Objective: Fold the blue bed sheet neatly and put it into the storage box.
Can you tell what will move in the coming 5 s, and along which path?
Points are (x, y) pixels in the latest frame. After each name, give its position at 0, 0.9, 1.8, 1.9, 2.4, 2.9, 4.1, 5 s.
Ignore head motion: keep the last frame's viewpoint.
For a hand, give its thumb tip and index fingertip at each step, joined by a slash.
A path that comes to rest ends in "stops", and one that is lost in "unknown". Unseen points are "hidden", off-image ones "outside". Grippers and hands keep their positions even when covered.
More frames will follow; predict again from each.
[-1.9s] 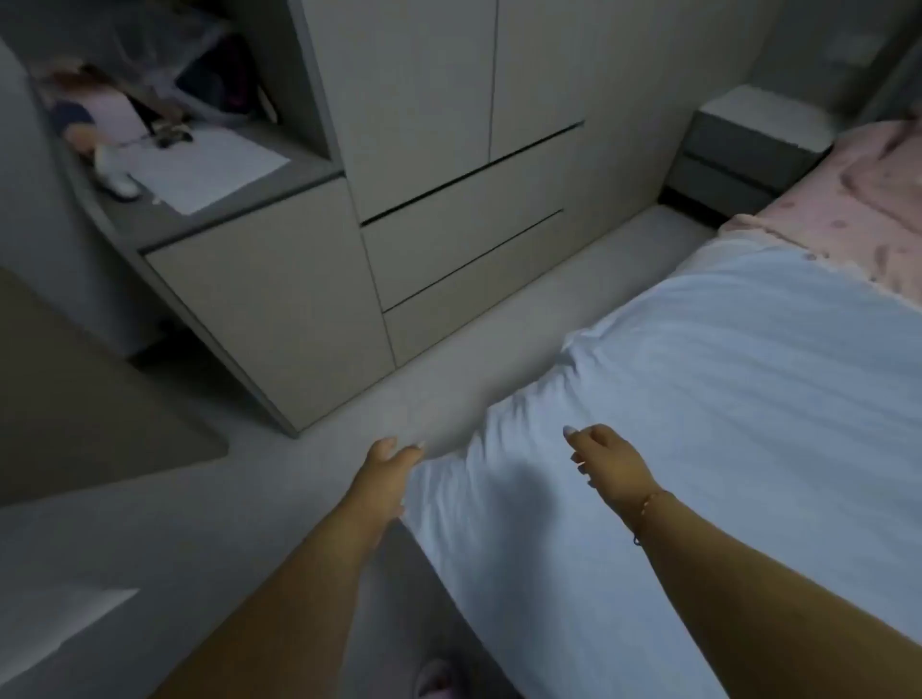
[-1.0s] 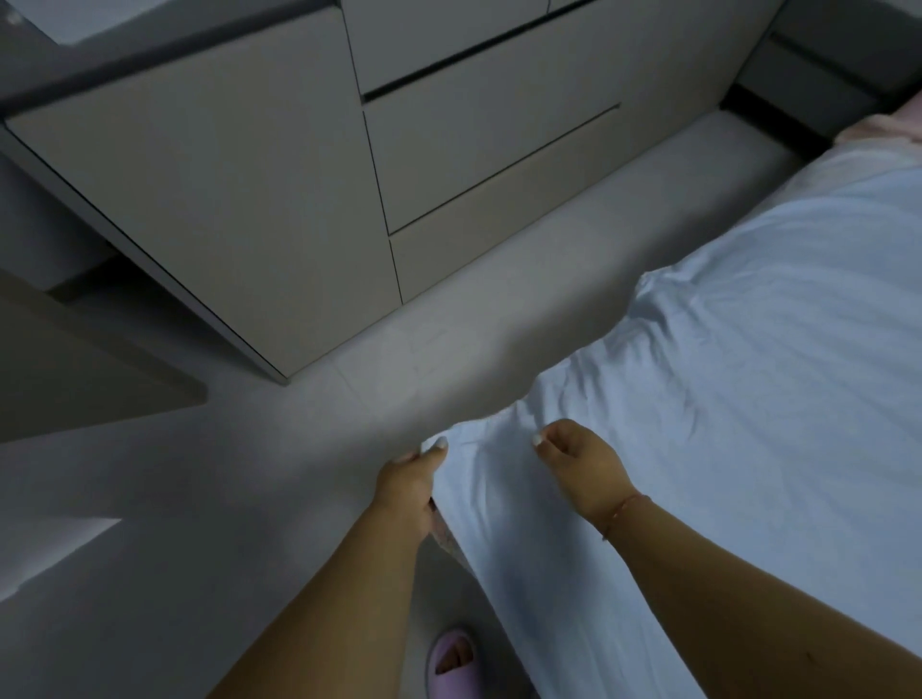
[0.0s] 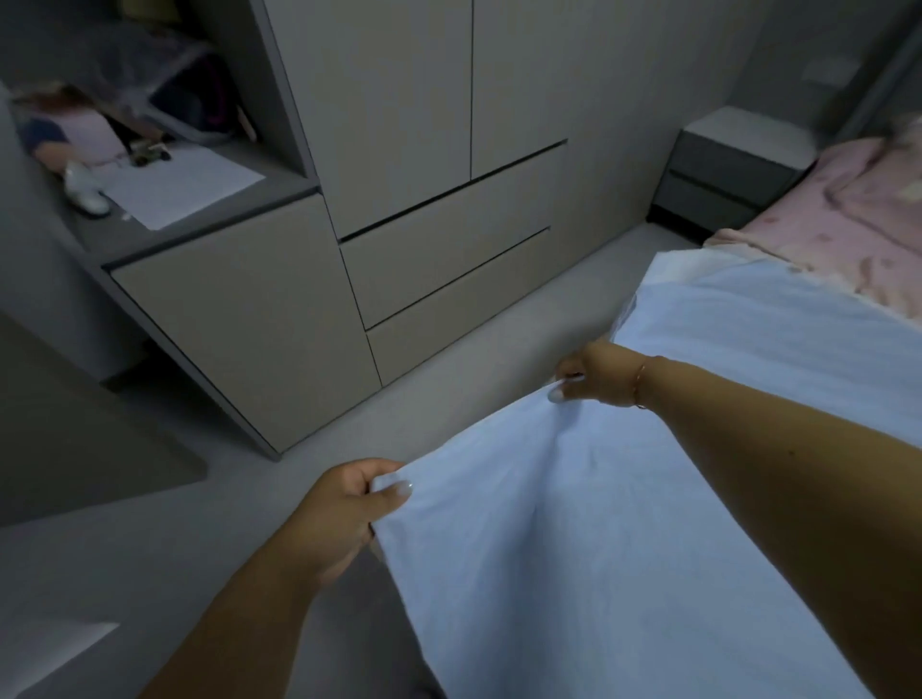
light blue bed sheet: (648, 497) outside outside outside hidden hidden hidden outside
right hand: (552, 397)/(578, 396) outside unknown

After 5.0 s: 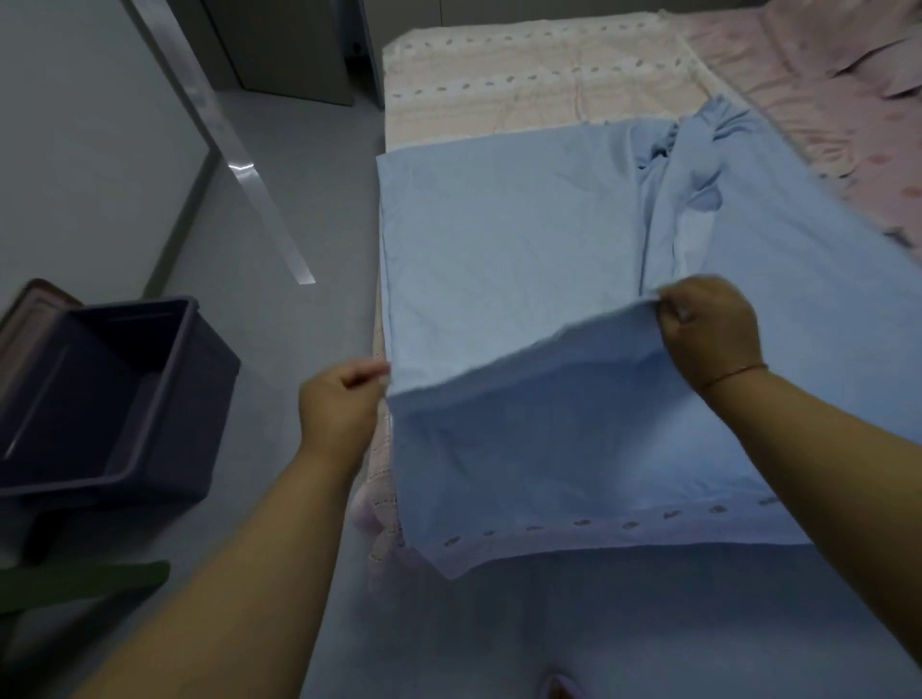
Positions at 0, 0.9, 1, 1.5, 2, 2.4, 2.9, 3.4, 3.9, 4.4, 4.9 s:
left hand: (387, 384)/(387, 368) (421, 520)/(408, 492) (443, 492)/(432, 466) (630, 360)/(620, 347) (701, 276)/(684, 268) (689, 288)/(673, 279) (634, 270)/(613, 256) (669, 269)/(664, 255) (714, 275)/(709, 274) (772, 260)/(750, 262) (844, 311)/(847, 288)
right hand: (670, 304)/(664, 307) (632, 471)/(620, 451) (642, 454)/(629, 436) (728, 370)/(722, 352) (751, 286)/(753, 284) (720, 286)/(711, 283) (687, 260)/(690, 257) (835, 294)/(831, 312) (794, 293)/(797, 294) (847, 278)/(872, 284) (906, 249)/(871, 283)

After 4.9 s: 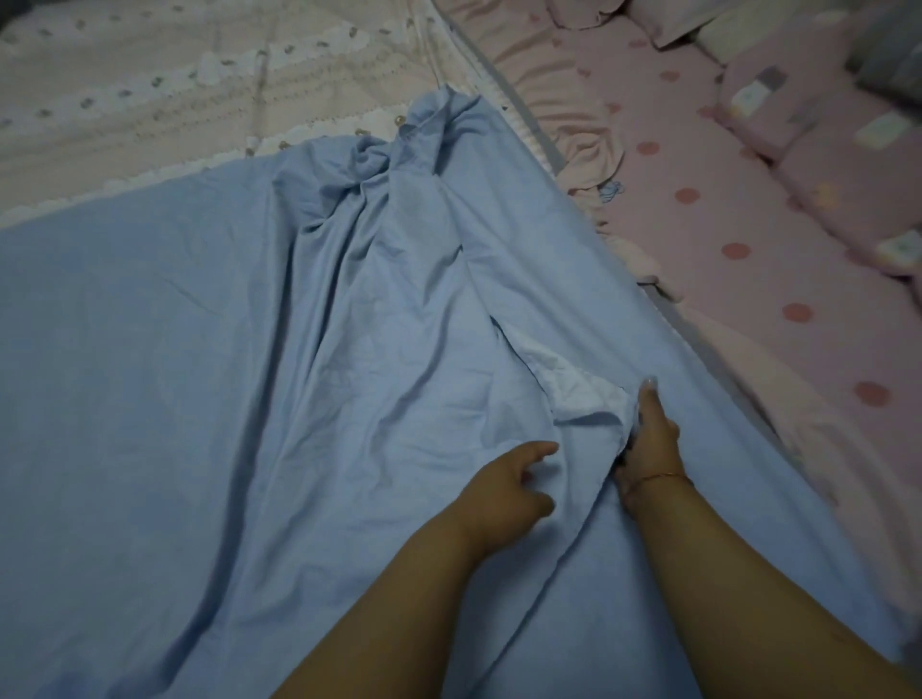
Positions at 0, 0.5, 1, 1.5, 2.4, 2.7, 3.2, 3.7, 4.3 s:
light blue bed sheet: (375, 418) (344, 429) (338, 443) (359, 454) (345, 447) (345, 447) (345, 447) (345, 447) (338, 452)
left hand: (545, 496)/(555, 441) (499, 543)/(499, 520) (516, 669)/(524, 654) outside/(593, 690) outside/(541, 672) outside/(354, 664) outside outside outside
right hand: (625, 368)/(602, 404) (722, 420)/(723, 383) (841, 560)/(854, 536) outside (782, 590)/(783, 544) (606, 533)/(607, 494) outside outside outside

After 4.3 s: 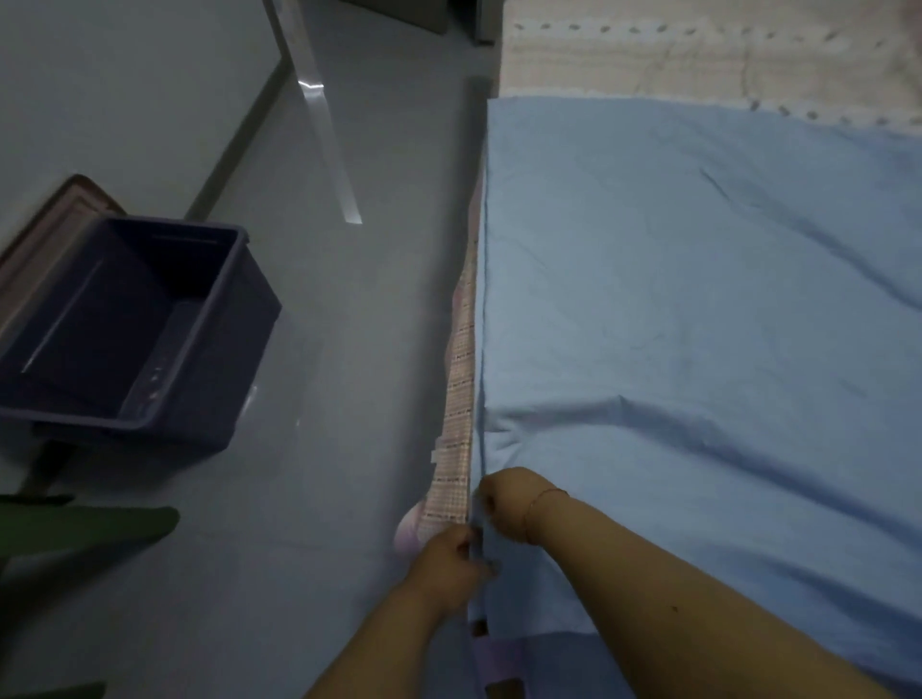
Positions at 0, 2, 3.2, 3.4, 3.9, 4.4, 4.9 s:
light blue bed sheet: (699, 368) (785, 324) (723, 225) (698, 196) (665, 149) (665, 135) (696, 164)
left hand: (496, 569)/(494, 555) (640, 354)/(657, 363) (543, 85)/(512, 94) (530, 50)/(503, 59) (517, 53)/(502, 56) (511, 90)/(506, 90) (591, 136)/(618, 136)
right hand: (492, 510)/(490, 500) (790, 474)/(794, 494) (708, 210)/(708, 209) (711, 147)/(704, 142) (656, 84)/(656, 90) (616, 112)/(615, 106) (614, 150)/(632, 156)

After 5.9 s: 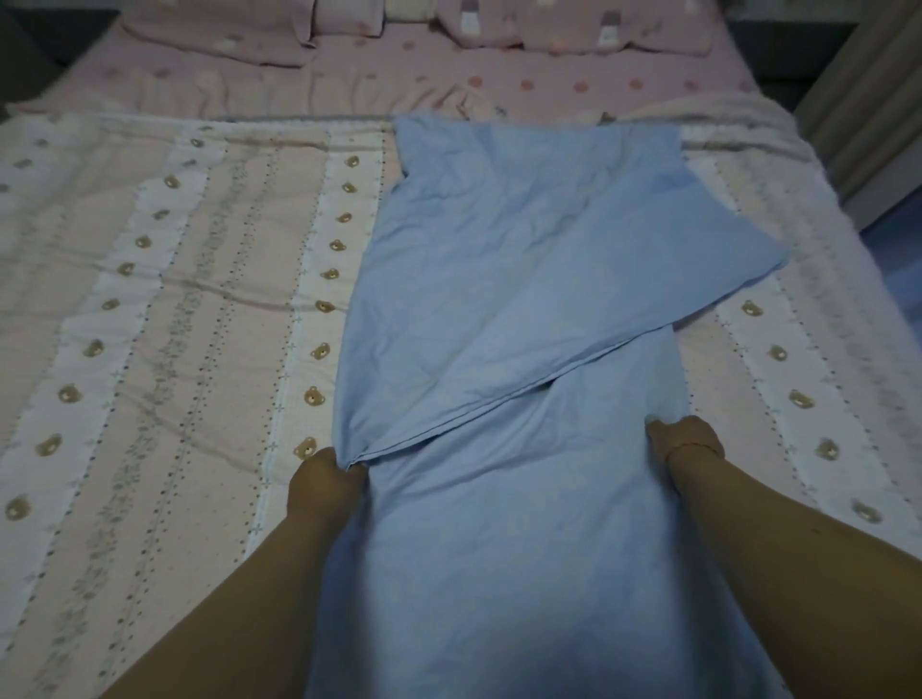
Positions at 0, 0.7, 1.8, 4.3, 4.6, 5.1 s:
light blue bed sheet: (526, 389) (511, 393) (496, 326) (492, 276) (496, 314) (502, 366)
left hand: (362, 462)/(349, 469) (354, 497)/(336, 503) (334, 337)/(335, 343) (462, 277)/(450, 258) (410, 301)/(390, 279) (447, 421)/(437, 389)
right hand: (646, 416)/(676, 429) (686, 472)/(728, 472) (410, 269)/(411, 267) (490, 290)/(485, 288) (499, 299)/(499, 285) (509, 400)/(517, 364)

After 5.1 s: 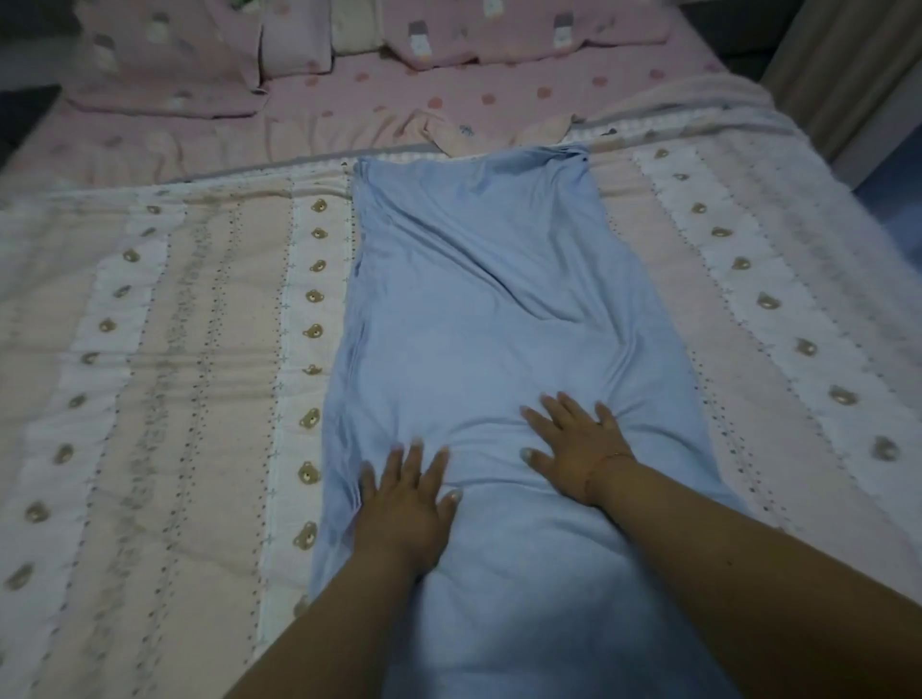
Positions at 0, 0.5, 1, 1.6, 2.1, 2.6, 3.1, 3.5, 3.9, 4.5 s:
light blue bed sheet: (511, 411) (539, 505) (554, 608) (578, 686) outside outside (539, 592) (523, 448) (511, 414) (518, 451)
left hand: (460, 483)/(443, 443) (449, 647)/(407, 580) outside outside outside outside outside (285, 403)/(306, 405) (353, 543)/(304, 569) (331, 593)/(292, 611)
right hand: (524, 446)/(526, 402) (616, 572)/(626, 511) outside/(802, 659) outside outside outside (864, 595)/(818, 581) (731, 360)/(712, 352) (696, 480)/(731, 494) (757, 509)/(788, 517)

